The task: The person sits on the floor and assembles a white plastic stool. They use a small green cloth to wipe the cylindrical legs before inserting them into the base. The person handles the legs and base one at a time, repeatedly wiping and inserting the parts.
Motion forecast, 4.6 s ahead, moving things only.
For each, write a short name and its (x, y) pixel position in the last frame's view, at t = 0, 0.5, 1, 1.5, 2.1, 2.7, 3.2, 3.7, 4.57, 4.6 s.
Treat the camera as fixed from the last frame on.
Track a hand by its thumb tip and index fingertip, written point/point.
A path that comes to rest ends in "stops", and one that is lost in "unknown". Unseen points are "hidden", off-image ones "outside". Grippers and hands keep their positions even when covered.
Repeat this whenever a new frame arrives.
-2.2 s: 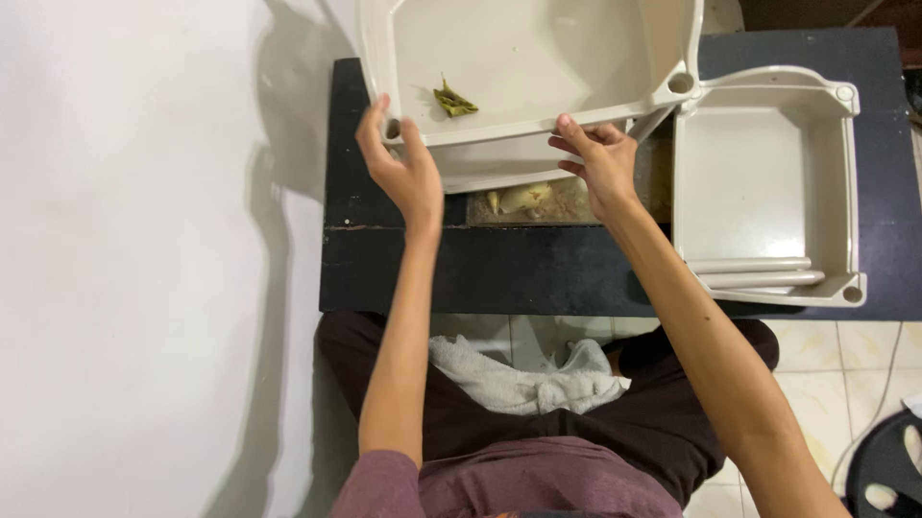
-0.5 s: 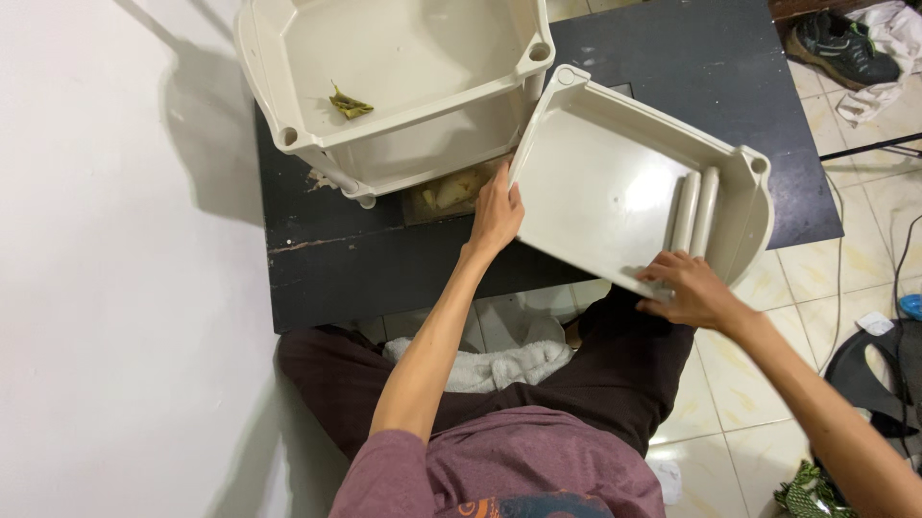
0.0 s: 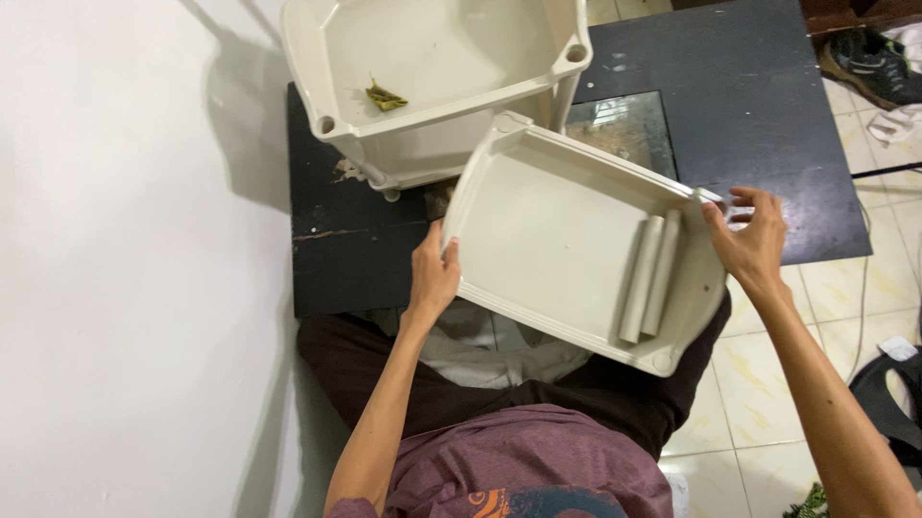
white plastic tiered rack assembly: (439, 58) (439, 58) (439, 58) (528, 77) (578, 94) (558, 110) (573, 103) (572, 110) (612, 102) (615, 102)
single white plastic tray: (582, 242) (454, 251) (393, 259) (390, 263) (378, 242) (380, 202) (368, 207) (360, 190) (349, 208) (349, 208)
white cylindrical plastic leg: (641, 278) (523, 253) (447, 252) (393, 281) (319, 308) (363, 281) (361, 288) (371, 248) (329, 211) (329, 211)
white cylindrical plastic leg: (661, 273) (540, 241) (458, 232) (401, 266) (334, 297) (371, 266) (366, 275) (372, 233) (343, 189) (343, 189)
small green cloth: (385, 98) (385, 98) (385, 98) (442, 77) (493, 71) (468, 83) (490, 74) (487, 80) (501, 77) (503, 76)
left hand: (456, 239)/(456, 222) (350, 301)/(343, 288) (300, 319)/(318, 337) (300, 321)/(318, 341) (299, 312)/(323, 332) (347, 295)/(352, 294) (355, 295)/(353, 303) (369, 276)/(366, 283) (410, 211)/(410, 209) (424, 196)/(424, 193)
right hand: (709, 209)/(734, 193) (571, 206)/(574, 179) (501, 158)/(507, 122) (603, 94)/(601, 100) (624, 142)/(625, 146) (578, 168)/(575, 168) (604, 168)/(597, 172) (441, 226)/(441, 218) (494, 174)/(498, 129) (509, 172)/(517, 113)

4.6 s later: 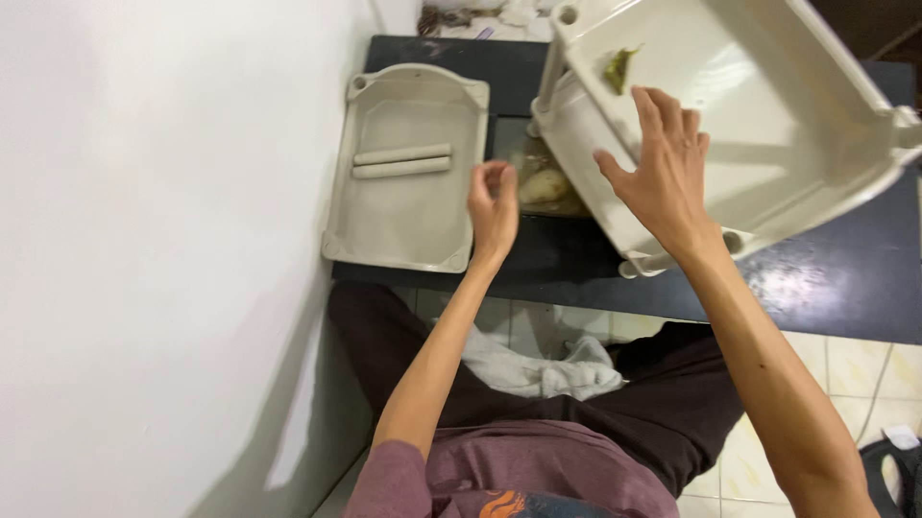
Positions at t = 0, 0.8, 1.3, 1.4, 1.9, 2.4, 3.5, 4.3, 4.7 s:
white plastic tiered rack assembly: (723, 118) (708, 129) (645, 141) (645, 141) (645, 141) (645, 141) (716, 153) (686, 169) (686, 169)
white cylindrical plastic leg: (402, 168) (402, 168) (402, 168) (402, 168) (393, 165) (394, 184) (610, 122) (579, 185) (645, 138)
small green cloth: (619, 69) (592, 132) (604, 157) (606, 162) (606, 162) (606, 162) hidden (606, 193) (690, 111)
left hand: (510, 169)/(506, 167) (538, 153)/(532, 131) (482, 176)/(490, 166) (435, 173)/(446, 163) (406, 213)/(395, 208) (407, 187)/(406, 186) (619, 143)/(598, 137) (593, 194)/(566, 193) (647, 159)/(623, 143)
right hand: (611, 162)/(639, 105) (573, 212)/(576, 163) (531, 157)/(532, 137) (468, 154)/(464, 142) (421, 189)/(410, 157) (418, 220)/(419, 196) (599, 207)/(596, 181) (609, 205)/(603, 183) (690, 128)/(703, 104)

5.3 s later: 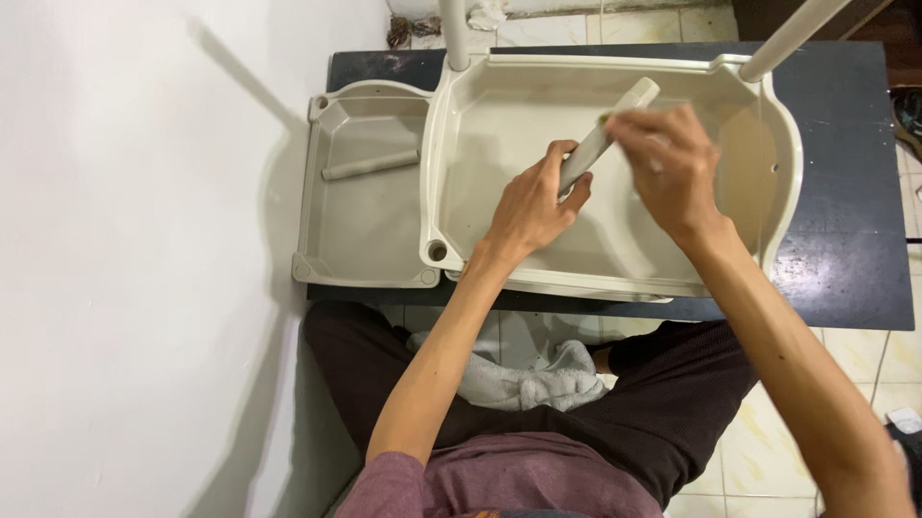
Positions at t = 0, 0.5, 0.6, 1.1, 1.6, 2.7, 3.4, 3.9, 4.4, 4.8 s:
small green cloth: (606, 121) (607, 121) (575, 157) (586, 153) (614, 118) (576, 170) (581, 148) (583, 154) (578, 161) (602, 117)
left hand: (589, 183)/(574, 153) (588, 186)/(575, 153) (588, 188)/(576, 150) (590, 188)/(580, 159) (582, 189)/(567, 165) (582, 192)/(584, 141) (590, 185)/(579, 149) (587, 186)/(582, 148) (586, 191)/(576, 134) (591, 180)/(577, 148)
right hand: (617, 138)/(607, 128) (627, 137)/(610, 128) (602, 178)/(587, 165) (606, 173)/(597, 159) (629, 129)/(627, 112) (596, 180)/(589, 172) (610, 163)/(599, 154) (608, 167)/(599, 159) (605, 175)/(597, 169) (620, 146)/(613, 131)

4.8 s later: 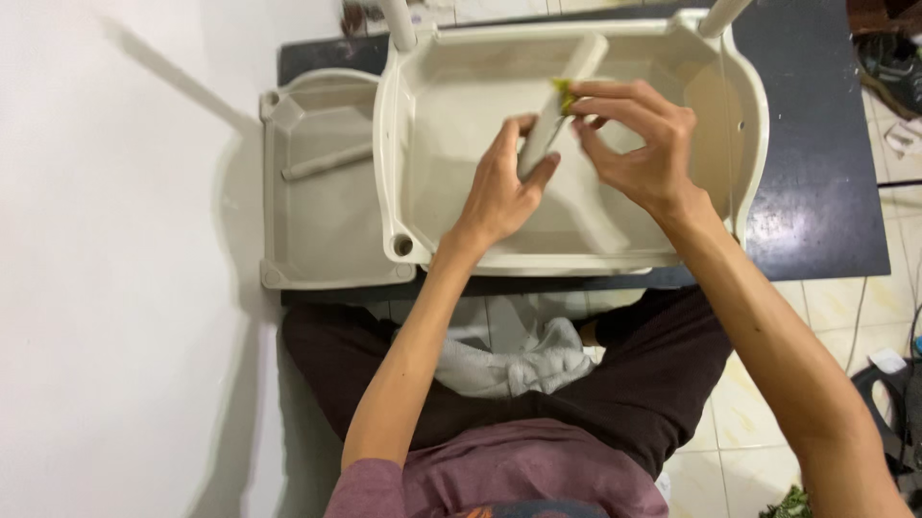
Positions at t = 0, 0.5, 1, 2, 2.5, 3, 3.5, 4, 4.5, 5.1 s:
white cylindrical plastic leg: (555, 112) (548, 109) (557, 120) (558, 127) (561, 133) (557, 122) (564, 126) (560, 128) (566, 127) (572, 134)
small green cloth: (563, 95) (526, 147) (571, 90) (554, 119) (549, 135) (551, 118) (584, 96) (548, 137) (541, 153) (603, 90)
left hand: (557, 162)/(540, 129) (544, 159)/(536, 117) (555, 165)/(542, 129) (551, 170)/(534, 147) (549, 175)/(540, 140) (553, 165)/(539, 140) (561, 176)/(547, 148) (553, 180)/(539, 147) (557, 177)/(543, 143) (562, 172)/(546, 138)
right hand: (582, 124)/(572, 109) (557, 151)/(544, 147) (587, 105)/(578, 96) (574, 136)/(566, 125) (571, 141)/(562, 137) (577, 131)/(563, 125) (604, 105)/(597, 97) (572, 151)/(566, 148) (568, 156)/(560, 153) (619, 102)/(615, 90)

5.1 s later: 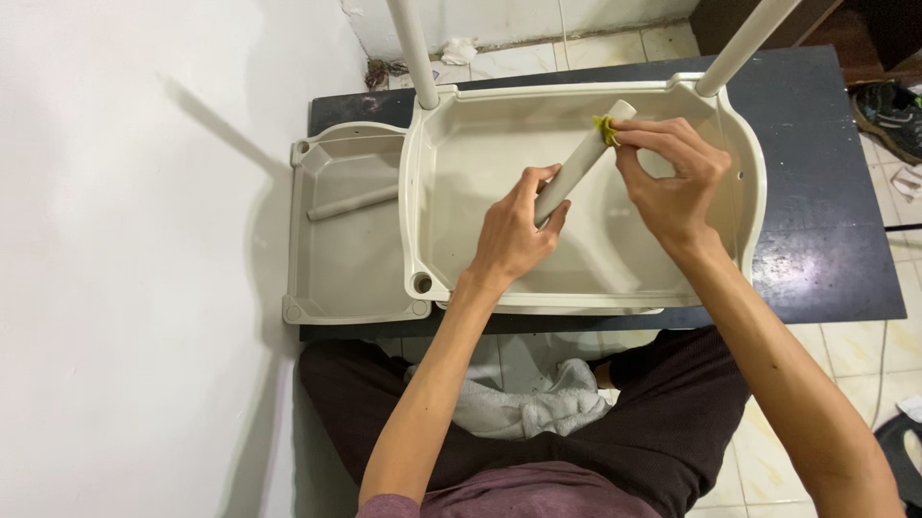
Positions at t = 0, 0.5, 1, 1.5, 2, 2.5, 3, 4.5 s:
small green cloth: (605, 129) (582, 130) (554, 169) (579, 144) (598, 124) (583, 132) (575, 153) (578, 152)
right hand: (620, 140)/(616, 130) (589, 156)/(580, 135) (573, 188)/(559, 172) (592, 158)/(580, 148) (604, 137)/(600, 124) (590, 148)/(585, 137) (586, 166)/(575, 156) (588, 163)/(577, 152)

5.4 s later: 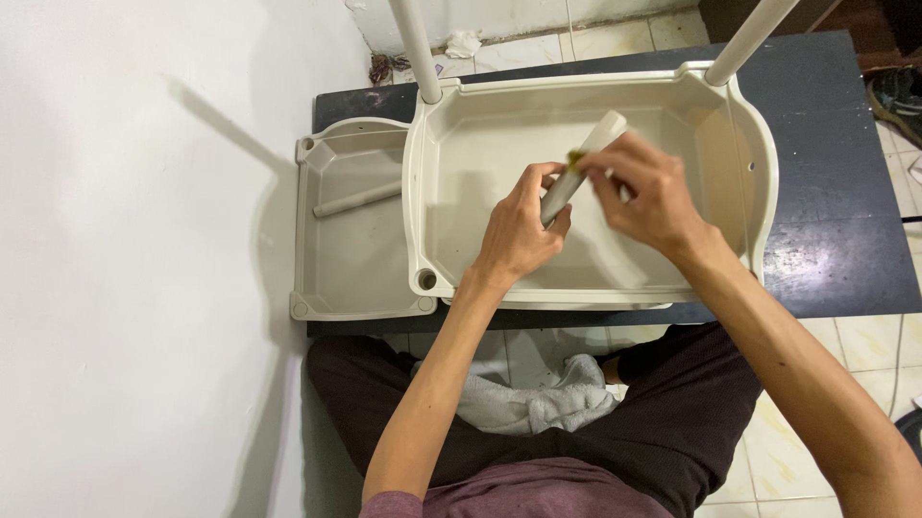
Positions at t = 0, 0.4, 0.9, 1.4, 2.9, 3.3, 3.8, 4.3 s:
white cylindrical plastic leg: (575, 173) (569, 168) (572, 169) (568, 174) (559, 156) stops
small green cloth: (575, 161) (566, 168) (567, 174) (592, 136) (570, 154) (577, 141) (595, 120) (595, 117)
left hand: (567, 211)/(557, 169) (563, 209)/(561, 159) (558, 213)/(558, 159) (545, 223)/(554, 164) (555, 195)/(548, 149) (562, 198)/(557, 155) stops
right hand: (592, 174)/(579, 164) (582, 183)/(571, 174) (587, 182)/(575, 176) (603, 148)/(592, 136) (586, 161)/(574, 154) (592, 151)/(580, 140) (605, 132)/(598, 120) (605, 135)/(598, 119)

